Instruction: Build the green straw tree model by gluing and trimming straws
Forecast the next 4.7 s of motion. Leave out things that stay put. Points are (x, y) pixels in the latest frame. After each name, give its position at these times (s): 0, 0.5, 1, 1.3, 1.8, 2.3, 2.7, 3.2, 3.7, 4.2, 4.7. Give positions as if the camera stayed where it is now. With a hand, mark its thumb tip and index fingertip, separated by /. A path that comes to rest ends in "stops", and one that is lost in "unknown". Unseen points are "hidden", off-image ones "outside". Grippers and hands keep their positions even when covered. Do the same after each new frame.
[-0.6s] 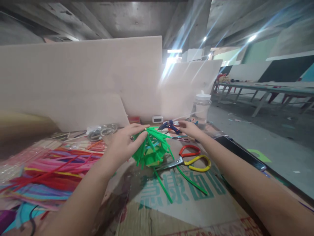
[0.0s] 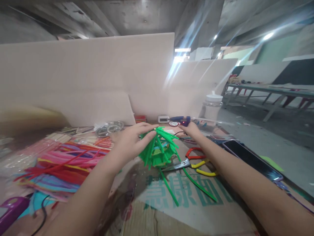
dark blue hot glue gun: (181, 121) (196, 129) (190, 137) (189, 136) (188, 137) (189, 138) (188, 138) (189, 138) (189, 139) (189, 140) (187, 144)
right hand: (178, 125)/(180, 127) (191, 135)/(186, 139) (181, 144)/(185, 149) (180, 143)/(187, 147) (179, 143)/(179, 140) (178, 144)/(182, 143) (177, 144)/(176, 140) (178, 145)/(181, 143) (178, 147)/(185, 145) (178, 149)/(186, 145) (178, 154)/(188, 151)

